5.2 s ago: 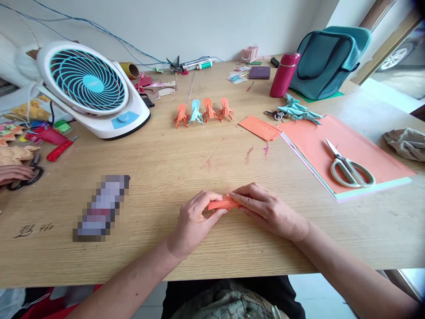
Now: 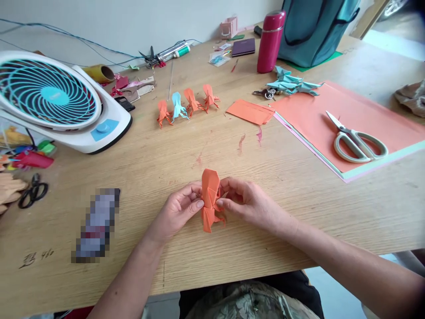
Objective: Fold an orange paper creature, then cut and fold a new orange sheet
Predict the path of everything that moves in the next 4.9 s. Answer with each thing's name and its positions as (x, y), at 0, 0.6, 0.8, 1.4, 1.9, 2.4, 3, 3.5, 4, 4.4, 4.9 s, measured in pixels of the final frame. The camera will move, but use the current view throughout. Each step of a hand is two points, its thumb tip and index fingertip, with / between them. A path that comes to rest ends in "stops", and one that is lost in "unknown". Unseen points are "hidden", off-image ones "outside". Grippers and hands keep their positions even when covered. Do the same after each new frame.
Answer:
left hand: (206, 201)/(211, 194) (207, 203)/(207, 195) (209, 205)/(203, 193) (210, 202)/(206, 196) (209, 198)/(208, 191) (230, 223)/(209, 206) (217, 217)/(210, 212) (219, 217)/(210, 210) (218, 217)/(211, 208) (220, 220)/(211, 206) (197, 203)/(198, 199)
right hand: (219, 203)/(214, 197) (214, 202)/(212, 197) (214, 202)/(214, 198) (223, 200)/(218, 192) (226, 196)/(221, 189) (232, 182)/(207, 173) (216, 190)/(204, 195) (218, 188)/(210, 190) (220, 189)/(213, 196) (224, 188)/(205, 186) (240, 192)/(232, 195)

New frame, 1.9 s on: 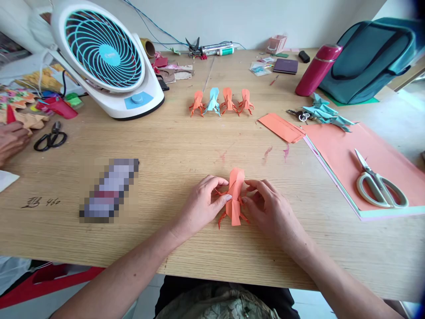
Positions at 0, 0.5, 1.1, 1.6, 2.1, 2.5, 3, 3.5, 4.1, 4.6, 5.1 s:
left hand: (229, 195)/(229, 188) (245, 224)/(231, 203) (233, 216)/(229, 208) (236, 216)/(230, 207) (235, 216)/(231, 205) (236, 219)/(232, 203) (218, 197)/(220, 193) (218, 197)/(226, 197) (244, 181)/(240, 167) (237, 186)/(235, 171) (234, 183)/(234, 170)
right hand: (247, 198)/(243, 190) (257, 187)/(237, 171) (240, 190)/(225, 191) (241, 188)/(230, 188) (242, 189)/(231, 194) (249, 190)/(231, 182) (261, 198)/(252, 199) (250, 205)/(244, 202) (253, 214)/(255, 202) (236, 228)/(244, 213) (233, 231)/(247, 211)

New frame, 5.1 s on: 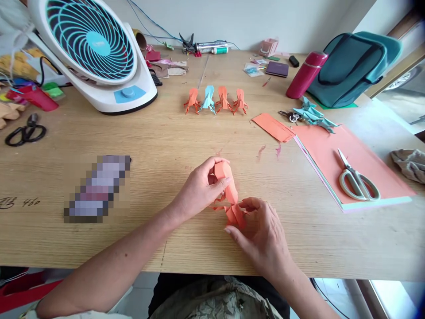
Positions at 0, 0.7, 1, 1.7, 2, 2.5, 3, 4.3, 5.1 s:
orange folded paper creature: (229, 191) (224, 191) (224, 190) (222, 192) (223, 192) (225, 192) (227, 197) (229, 201) (232, 204)
left hand: (231, 180)/(230, 166) (224, 178)/(221, 170) (223, 176)/(219, 171) (222, 180)/(220, 173) (224, 184)/(222, 181) (225, 187)/(224, 185) (229, 190)/(225, 182) (227, 203)/(234, 198) (230, 209)/(236, 201)
right hand: (229, 226)/(243, 207) (232, 216)/(235, 210) (234, 215)/(235, 209) (231, 217)/(234, 208) (235, 214)/(236, 207) (238, 214)/(234, 205) (235, 218)/(236, 202) (238, 217)/(236, 202) (240, 218)/(238, 205)

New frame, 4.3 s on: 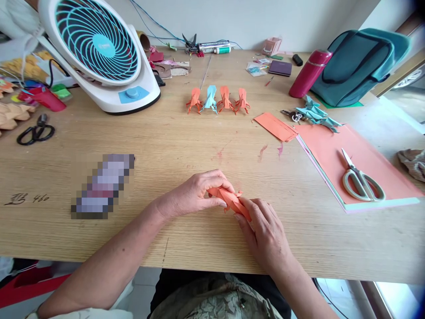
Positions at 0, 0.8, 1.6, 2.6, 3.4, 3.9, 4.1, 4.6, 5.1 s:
orange folded paper creature: (230, 199) (233, 202) (235, 203) (237, 203) (237, 204) (235, 204) (236, 207) (238, 198) (238, 197)
left hand: (228, 202)/(235, 197) (231, 207)/(237, 200) (233, 208)/(238, 199) (235, 208)/(242, 199) (237, 211)/(244, 200) (231, 207)/(241, 198) (231, 202)/(243, 199) (220, 183)/(222, 180) (227, 209)/(222, 209)
right hand: (239, 215)/(237, 201) (241, 216)/(239, 203) (237, 219)/(239, 198) (253, 212)/(252, 209) (249, 210)/(249, 209) (250, 212)/(248, 210) (260, 206)/(256, 206) (262, 202)/(257, 199) (250, 201)/(247, 203)

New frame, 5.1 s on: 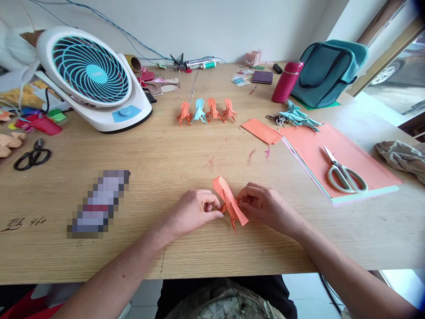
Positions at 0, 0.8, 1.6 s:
orange folded paper creature: (230, 201) (215, 184) (207, 174)
left hand: (221, 214)/(216, 214) (210, 192)/(209, 192) (203, 183)/(203, 185)
right hand: (241, 204)/(238, 206) (229, 187)/(228, 190) (245, 179)/(243, 174)

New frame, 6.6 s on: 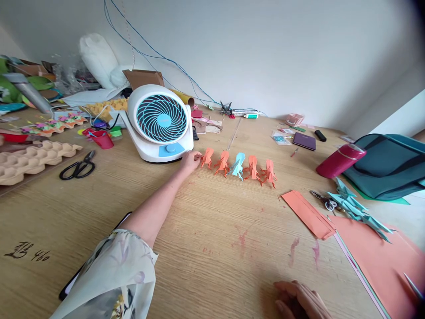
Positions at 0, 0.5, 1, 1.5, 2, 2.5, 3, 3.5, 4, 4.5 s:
left hand: (199, 159)/(202, 157) (199, 156)/(202, 156) (212, 163)/(202, 158) (212, 166)/(203, 159) (211, 163)/(204, 159) (208, 163)/(206, 160) (210, 164)/(207, 161) (209, 168)/(205, 159) (200, 173)/(200, 160) (206, 168)/(202, 164)

